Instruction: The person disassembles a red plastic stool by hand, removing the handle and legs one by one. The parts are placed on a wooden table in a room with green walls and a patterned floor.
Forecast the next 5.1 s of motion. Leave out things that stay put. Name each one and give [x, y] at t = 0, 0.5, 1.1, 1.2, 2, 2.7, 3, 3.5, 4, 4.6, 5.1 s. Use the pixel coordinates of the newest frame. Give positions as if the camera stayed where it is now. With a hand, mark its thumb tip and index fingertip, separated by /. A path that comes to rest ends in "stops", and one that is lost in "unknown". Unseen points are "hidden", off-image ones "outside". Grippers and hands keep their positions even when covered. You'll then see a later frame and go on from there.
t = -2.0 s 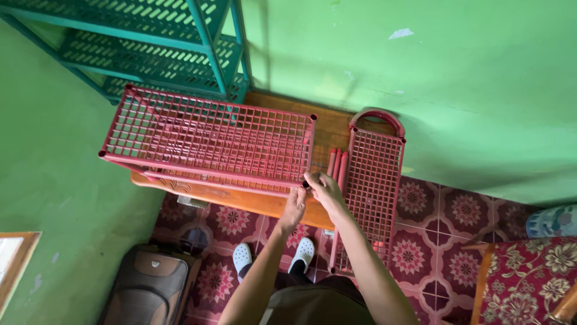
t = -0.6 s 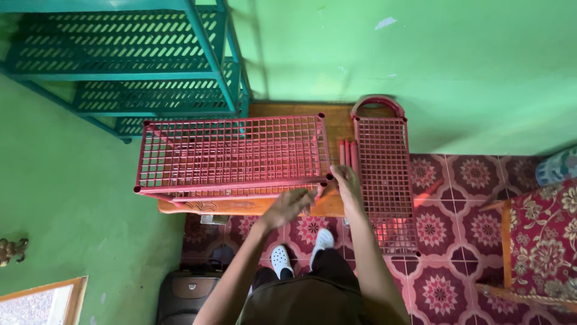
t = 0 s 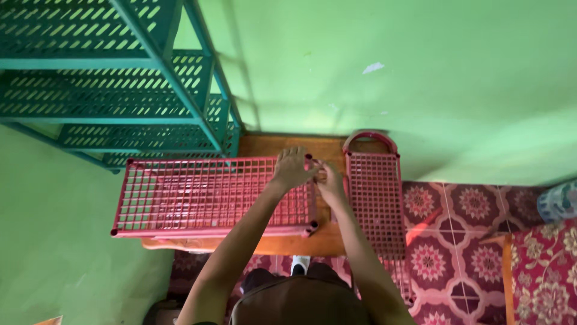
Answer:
red plastic mesh shelf: [216, 195] [216, 195] [216, 195] [216, 195] [216, 195] [216, 195] [215, 190] [211, 192] [207, 186] [192, 180] [236, 178]
left hand: [319, 166]/[302, 151] [313, 165]/[305, 157] [316, 168]/[308, 159] [317, 168]/[307, 158] [244, 191]/[237, 181] [95, 244]/[116, 237] [101, 231]/[120, 222] [107, 219]/[125, 218] [107, 216]/[128, 214] [110, 204]/[128, 200] [128, 194]/[145, 188]
right hand: [316, 177]/[315, 160] [310, 163]/[311, 160] [309, 169]/[309, 160] [308, 170]/[309, 160] [270, 181]/[271, 176] [126, 256]/[120, 246] [97, 256]/[77, 243] [96, 234]/[80, 231] [95, 233]/[76, 225] [63, 220]/[61, 208] [119, 161]/[122, 147]

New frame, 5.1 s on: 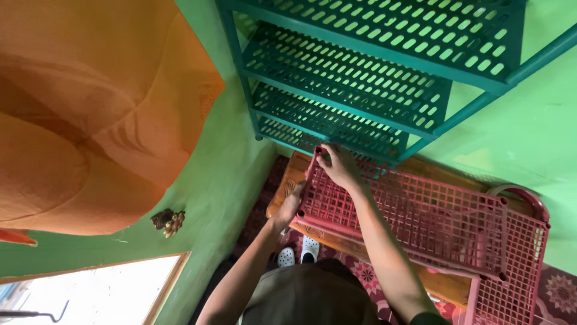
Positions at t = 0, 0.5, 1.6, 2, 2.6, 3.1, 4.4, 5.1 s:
red plastic mesh shelf: [406, 212] [408, 211] [403, 212] [404, 210] [401, 209] [416, 215] [538, 310] [523, 304]
left hand: [300, 184]/[308, 182] [318, 163]/[316, 146] [314, 160]/[318, 144] [303, 169]/[311, 169] [312, 173]/[306, 161] [311, 186]/[317, 188] [411, 323]/[411, 316] outside/[479, 323]
right hand: [318, 158]/[323, 144] [326, 152]/[328, 149] [325, 151]/[330, 147] [325, 151]/[329, 143] [346, 190]/[351, 179] [367, 218]/[371, 208] outside outside

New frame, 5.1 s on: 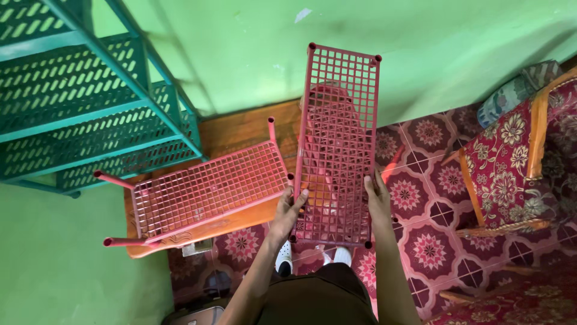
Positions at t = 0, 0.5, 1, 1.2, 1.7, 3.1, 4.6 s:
red plastic mesh shelf: [338, 146] [362, 142] [360, 143] [365, 125] [391, 102] [357, 162] [350, 157]
left hand: [305, 191]/[300, 183] [343, 186]/[338, 188] [365, 184]/[357, 179] [379, 177]/[369, 170] [411, 177]/[399, 165] [343, 207]/[334, 202] [298, 205]/[292, 210]
right hand: [367, 177]/[376, 169] [390, 167]/[393, 159] [385, 158]/[384, 153] [384, 152]/[379, 144] [385, 156]/[381, 146] [386, 179]/[380, 163] [331, 179]/[342, 183]

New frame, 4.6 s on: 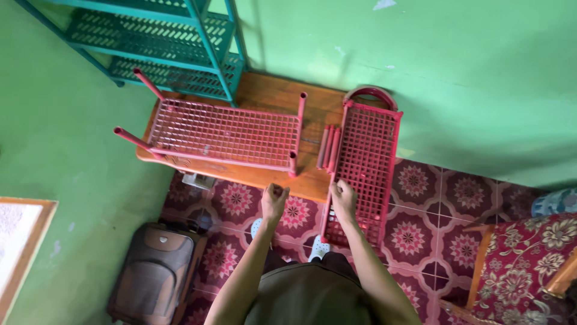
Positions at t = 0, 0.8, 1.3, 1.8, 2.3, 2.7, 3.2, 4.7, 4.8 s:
red plastic leg tube: [293, 163] [294, 162] [294, 158] [307, 137] [309, 146] [306, 137] [325, 136] [326, 128] [326, 128]
left hand: [288, 189]/[281, 191] [287, 171]/[290, 155] [291, 168]/[289, 159] [291, 169]/[290, 158] [295, 144]/[297, 141] [299, 118]/[301, 114] [323, 154]/[324, 153] [311, 145]/[306, 150] [305, 137]/[299, 141]
right hand: [331, 183]/[339, 192] [288, 152]/[288, 163] [284, 156]/[285, 163] [308, 129]/[312, 145] [330, 149]/[323, 147] [315, 161]/[315, 157] [318, 165]/[323, 160] [321, 151]/[326, 151] [316, 144]/[320, 143]

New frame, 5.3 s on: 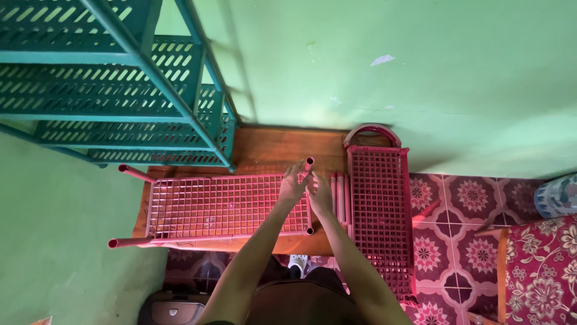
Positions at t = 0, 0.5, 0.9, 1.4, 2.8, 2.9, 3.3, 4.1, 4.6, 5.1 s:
red plastic leg tube: [307, 167] [308, 166] [309, 166] [302, 164] [336, 194] [340, 194] [341, 197] [341, 195] hidden hidden
left hand: [309, 177]/[302, 159] [310, 170]/[307, 169] [311, 169]/[309, 168] [308, 170]/[303, 167] [333, 223]/[333, 217] [333, 219]/[331, 214] [335, 213]/[330, 207] [336, 214]/[331, 207] [311, 200]/[310, 205] [224, 219]/[223, 220]
right hand: [306, 184]/[313, 171] [304, 181]/[304, 169] [302, 180]/[305, 167] [310, 187]/[314, 175] [334, 209]/[337, 200] [336, 208]/[337, 200] [343, 211]/[341, 206] [344, 217]/[343, 213] [327, 206]/[330, 213] [249, 203]/[260, 211]

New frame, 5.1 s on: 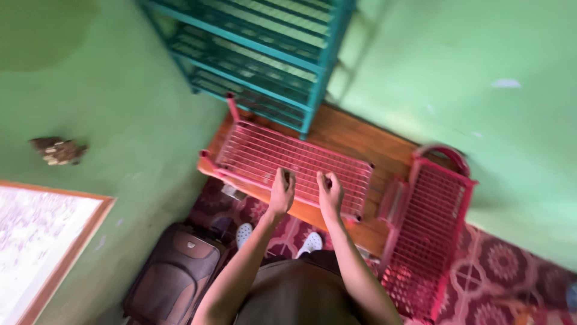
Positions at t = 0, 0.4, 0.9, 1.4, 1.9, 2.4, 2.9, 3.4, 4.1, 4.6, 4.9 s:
red plastic leg tube: [209, 162] [209, 162] [210, 147] [217, 146] [221, 146] [221, 146] [228, 146] [219, 129] [275, 178] [312, 221] [343, 235]
left hand: [292, 176]/[290, 176] [214, 172]/[202, 166] [216, 163]/[217, 161] [221, 161]/[217, 154] [222, 159]/[220, 156] [223, 160]/[225, 157] [229, 162]/[226, 158] [228, 159]/[227, 149] [257, 175]/[257, 173] [313, 191]/[309, 183] [344, 227]/[343, 219]
right hand: [319, 172]/[324, 184] [241, 160]/[246, 164] [199, 141]/[204, 146] [202, 137]/[205, 148] [207, 136]/[208, 145] [210, 134]/[210, 144] [215, 139]/[217, 148] [210, 110]/[211, 121] [310, 162]/[302, 175] [315, 236]/[315, 229] [338, 255]/[339, 249]

